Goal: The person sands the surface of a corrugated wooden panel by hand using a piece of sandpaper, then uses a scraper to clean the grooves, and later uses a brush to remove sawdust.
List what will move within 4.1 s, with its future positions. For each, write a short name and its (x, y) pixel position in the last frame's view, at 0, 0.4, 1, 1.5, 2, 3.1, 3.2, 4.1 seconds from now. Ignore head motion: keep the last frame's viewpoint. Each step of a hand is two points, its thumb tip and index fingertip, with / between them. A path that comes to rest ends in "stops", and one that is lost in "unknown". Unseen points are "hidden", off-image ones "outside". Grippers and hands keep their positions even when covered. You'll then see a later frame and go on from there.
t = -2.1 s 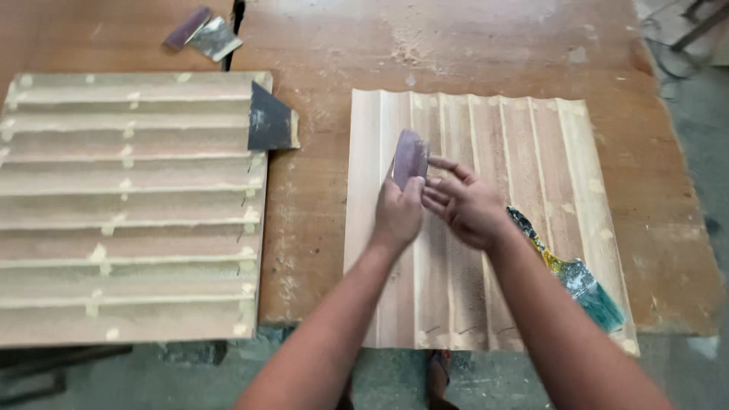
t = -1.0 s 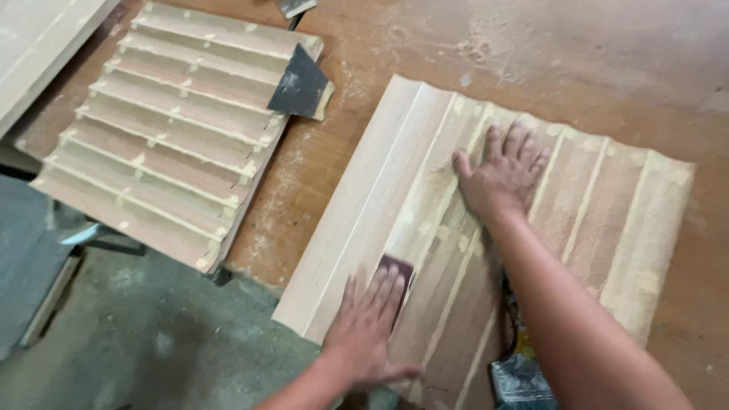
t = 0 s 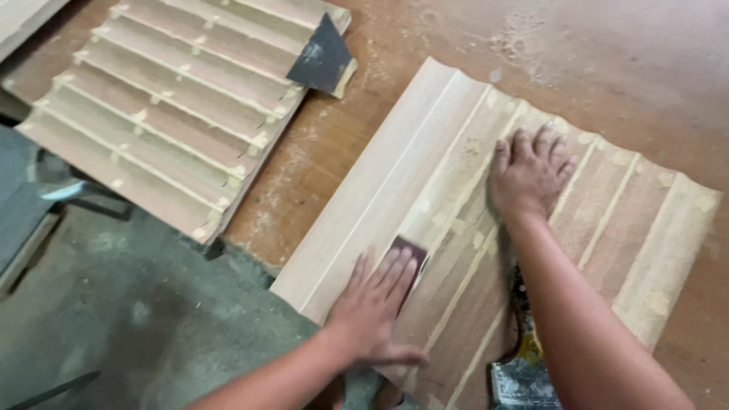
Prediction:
folded maroon sandpaper: (402, 269) (392, 280) (370, 312) (400, 266) (395, 278) (367, 309) (410, 247) (395, 274)
left hand: (428, 363)/(414, 263) (422, 371)/(410, 264) (413, 399)/(390, 308) (452, 353)/(425, 256) (439, 355)/(418, 269) outside/(393, 302) (465, 334)/(436, 233) (447, 366)/(421, 259)

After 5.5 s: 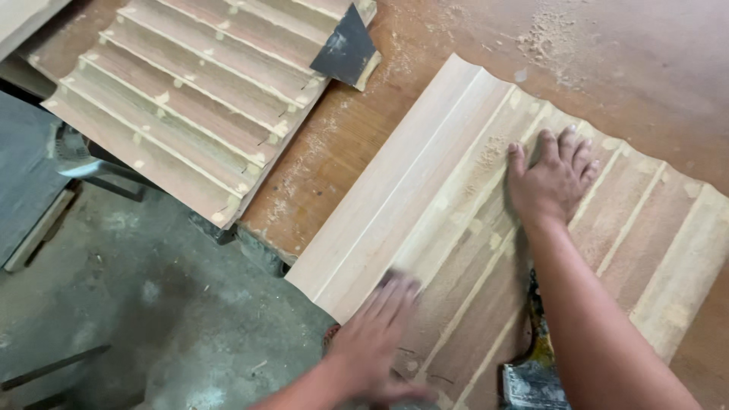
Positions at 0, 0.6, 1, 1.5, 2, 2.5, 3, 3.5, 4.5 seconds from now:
folded maroon sandpaper: (390, 298) (451, 207) (412, 262) (429, 245) (371, 322) (371, 326) (371, 318) (373, 317) (409, 271)
left hand: (435, 399)/(418, 287) (509, 289)/(480, 194) (456, 348)/(436, 251) (478, 334)/(457, 232) outside/(395, 324) outside/(390, 328) outside/(392, 320) outside/(394, 313) (458, 356)/(431, 256)

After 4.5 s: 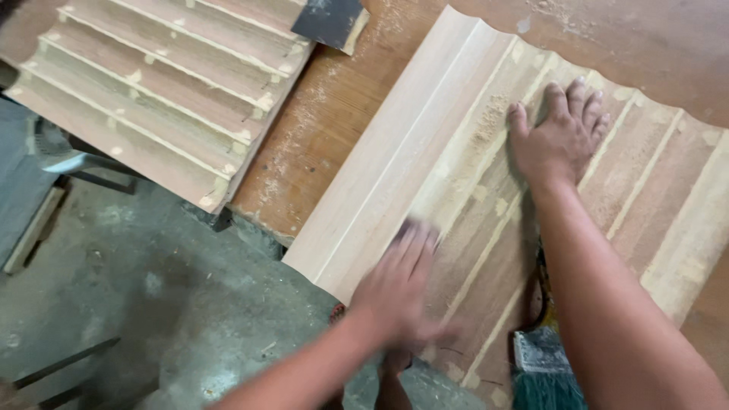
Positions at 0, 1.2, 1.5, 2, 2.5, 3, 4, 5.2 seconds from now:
folded maroon sandpaper: (410, 247) (447, 191) (453, 179) (456, 170) (461, 165) (432, 211) (429, 173) (248, 304)
paintbrush with green bristles and yellow handle: (546, 330) (546, 330) (546, 330) (546, 330) (546, 330) (546, 330) (546, 330) (515, 171)
left hand: (466, 330)/(433, 230) (495, 284)/(469, 184) (510, 271)/(478, 173) (525, 245)/(484, 160) (529, 237)/(489, 152) (485, 305)/(456, 203) (431, 189)/(451, 140) (237, 317)/(259, 265)
right hand: (514, 103)/(549, 84) (523, 110)/(544, 94) (521, 111)/(547, 92) (525, 108)/(547, 86) (531, 109)/(545, 90) (538, 171)/(576, 143) (543, 360)/(581, 300) (506, 172)/(526, 160)

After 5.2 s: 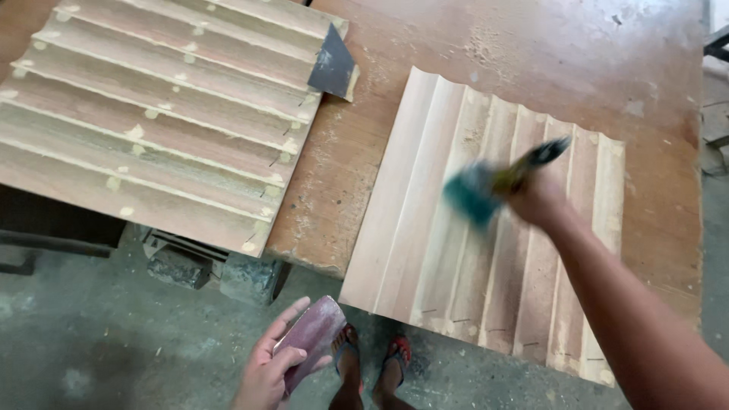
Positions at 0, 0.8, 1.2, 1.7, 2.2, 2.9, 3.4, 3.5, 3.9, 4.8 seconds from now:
folded maroon sandpaper: (309, 341) (444, 373) (446, 288) (440, 271) (446, 256) (446, 260) (450, 227) (463, 189) (451, 214) (429, 304)
paintbrush with green bristles and yellow handle: (501, 182) (606, 220) stops
left hand: (305, 355)/(306, 302) (441, 373)/(446, 366) (408, 188)/(388, 150) (404, 187)/(395, 155) (407, 189)/(399, 161) stops
right hand: (495, 184)/(504, 173) (439, 405)/(427, 336) (448, 311)/(448, 267) (373, 276)/(430, 248) (366, 270)/(431, 237) (381, 263)/(436, 233) (381, 235)/(437, 208) (402, 181)/(453, 165) (394, 226)/(445, 196) (357, 331)/(423, 286)

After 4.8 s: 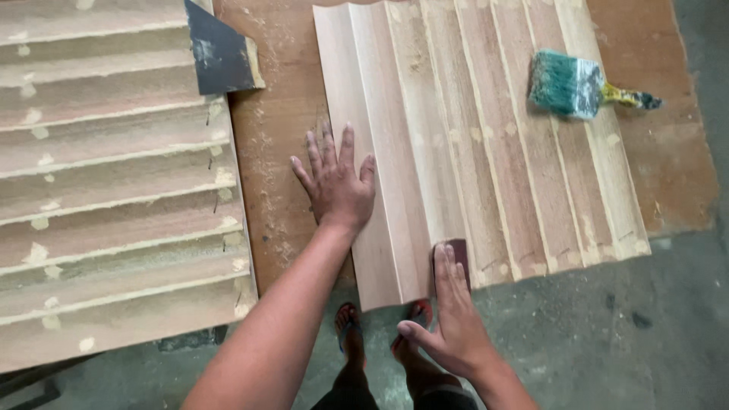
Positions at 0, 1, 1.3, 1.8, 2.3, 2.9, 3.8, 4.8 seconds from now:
folded maroon sandpaper: (452, 269) (441, 210) (442, 167) (432, 154) (428, 152) (431, 159) (430, 138) (429, 131)
right hand: (395, 330)/(438, 252) (388, 249)/(430, 186) (369, 215)/(415, 152) (370, 194)/(410, 133) (371, 186)/(413, 129) (370, 196)/(416, 135) (365, 173)/(410, 115) (365, 169)/(411, 113)

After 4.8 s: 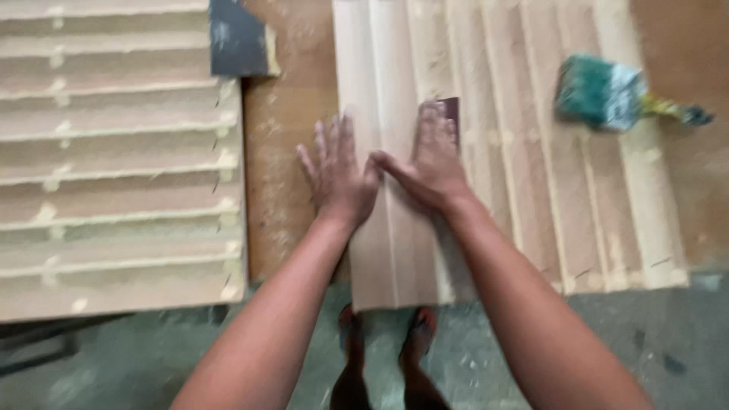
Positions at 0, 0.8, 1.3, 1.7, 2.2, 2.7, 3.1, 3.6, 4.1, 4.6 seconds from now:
folded maroon sandpaper: (442, 128) (447, 217) (451, 214) (454, 262) (454, 270) (444, 77) (437, 146) (472, 237) (472, 302) (478, 278)
left hand: (378, 153)/(348, 117) (380, 152)/(349, 112) (381, 149)/(350, 113) (380, 149)/(347, 109) (378, 152)/(349, 112) (379, 149)/(347, 110) (502, 187)/(442, 125) (472, 286)/(482, 226) (545, 359)/(487, 295) (565, 334)/(495, 261)
right hand: (369, 160)/(426, 108) (377, 263)/(431, 191) (376, 263)/(431, 187) (379, 331)/(438, 247) (382, 325)/(439, 248) (456, 66)/(442, 33) (452, 155)/(445, 136) (497, 149)/(512, 118) (499, 150)/(513, 103) (493, 156)/(508, 103)

